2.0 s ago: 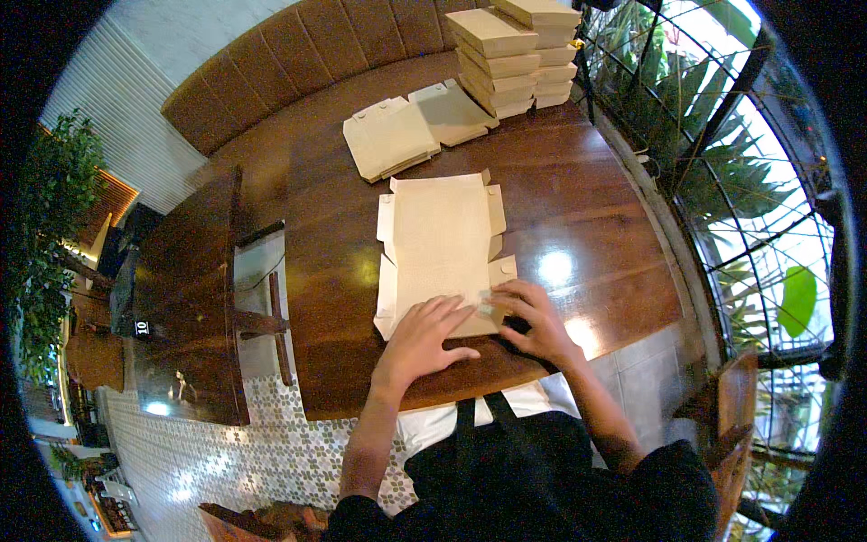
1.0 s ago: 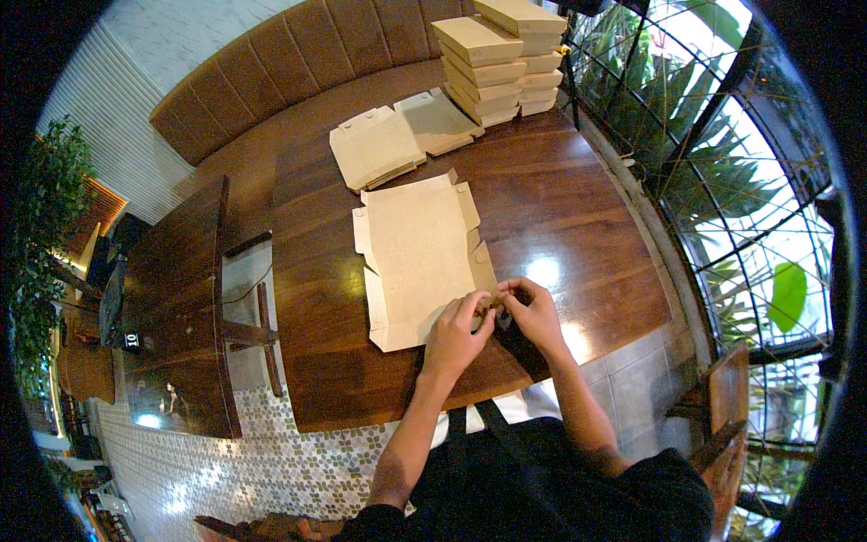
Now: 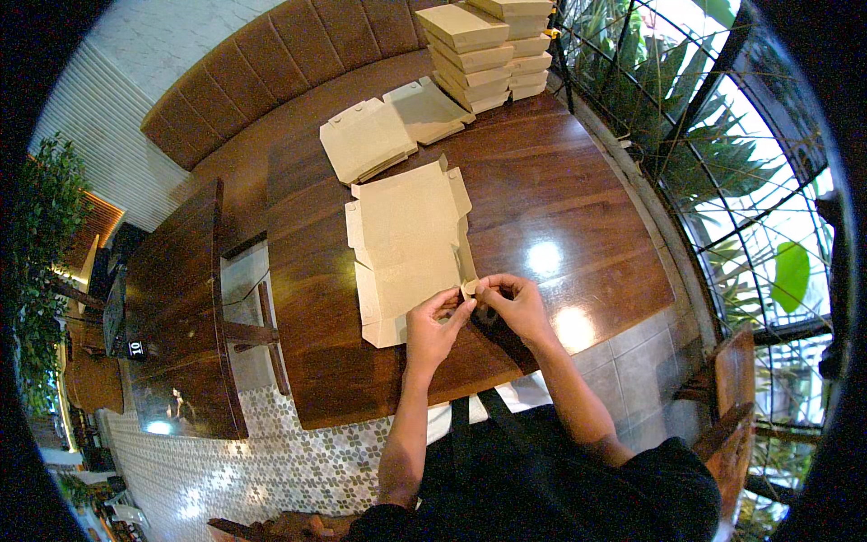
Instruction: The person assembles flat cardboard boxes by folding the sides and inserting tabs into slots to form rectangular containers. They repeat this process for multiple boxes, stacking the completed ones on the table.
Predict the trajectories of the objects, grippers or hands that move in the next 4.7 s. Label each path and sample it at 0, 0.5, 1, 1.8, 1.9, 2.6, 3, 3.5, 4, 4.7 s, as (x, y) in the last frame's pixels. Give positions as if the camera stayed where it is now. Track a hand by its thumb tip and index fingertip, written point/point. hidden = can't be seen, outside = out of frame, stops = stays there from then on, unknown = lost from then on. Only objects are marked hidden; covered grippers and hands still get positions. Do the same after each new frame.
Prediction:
brown cardboard folding box: (412, 251) (411, 249) (404, 249) (397, 271) (403, 273) (407, 267) (405, 264) (405, 252) (402, 255) (416, 260)
left hand: (472, 303)/(463, 288) (469, 305)/(461, 292) (467, 296)/(461, 289) (461, 287)/(457, 288) (443, 297)/(438, 293) (394, 334)/(389, 353) (408, 338)/(409, 340) (422, 330)/(420, 328) (423, 330)/(423, 333) (426, 333)/(423, 346)
right hand: (478, 289)/(478, 288) (477, 296)/(478, 293) (471, 306)/(467, 291) (482, 288)/(485, 274) (492, 280)/(494, 263) (423, 362)/(424, 353) (422, 332)/(425, 327) (428, 321)/(428, 319) (432, 324)/(430, 323) (435, 325)/(442, 317)

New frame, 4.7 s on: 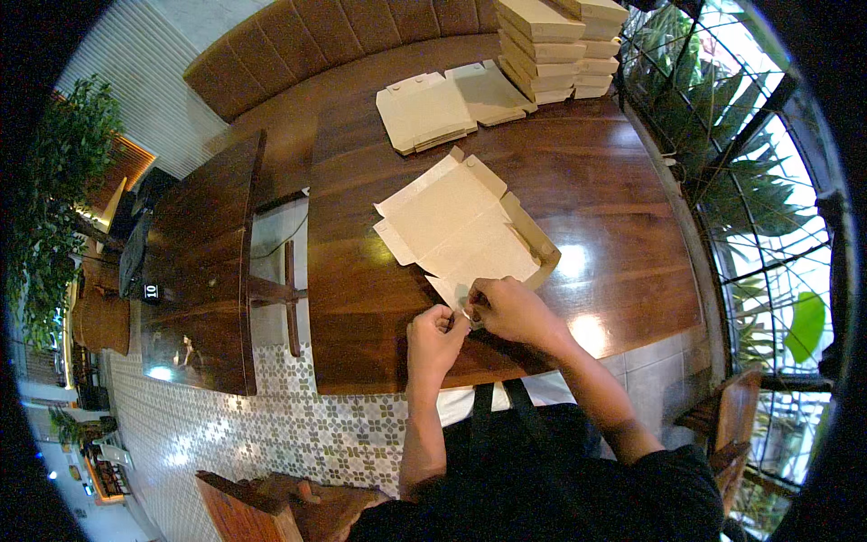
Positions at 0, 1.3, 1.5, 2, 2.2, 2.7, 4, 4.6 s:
brown cardboard folding box: (465, 237) (494, 256) (495, 266) (501, 271) (503, 271) (495, 270) (469, 277) (443, 287)
left hand: (463, 312)/(457, 325) (446, 308)/(447, 306) (449, 306)/(449, 304) (457, 309)/(459, 310) (460, 312)/(464, 314) (460, 309)/(462, 318) (429, 315)/(420, 319) (500, 299)/(481, 309)
right hand: (474, 306)/(482, 299) (449, 274)/(450, 268) (461, 293)/(462, 287) (470, 309)/(470, 304) (471, 311)/(472, 306) (472, 308)/(473, 309) (551, 286)/(554, 276) (530, 306)/(520, 282)

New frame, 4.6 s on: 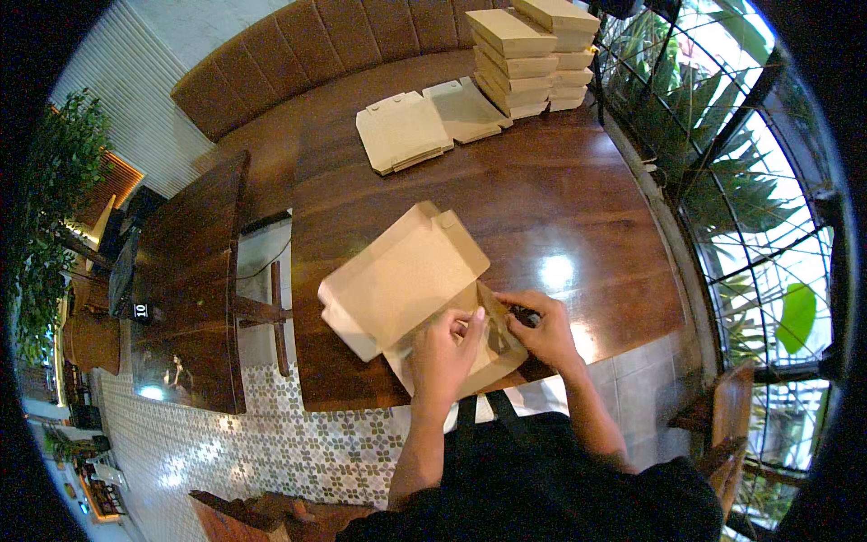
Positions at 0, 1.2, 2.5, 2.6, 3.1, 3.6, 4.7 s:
brown cardboard folding box: (423, 304) (416, 340) (408, 341) (407, 341) (405, 339) (436, 307) (456, 233)
left hand: (478, 313)/(461, 324) (478, 329)/(472, 332) (466, 326)/(465, 323) (465, 326)/(464, 323) (471, 331)/(460, 318) (429, 329)/(434, 320) (401, 242)/(401, 257)
right hand: (509, 319)/(499, 296) (490, 319)/(491, 307) (485, 316)/(490, 311) (485, 317)/(490, 312) (476, 326)/(472, 310) (505, 301)/(508, 294) (505, 223)/(506, 214)

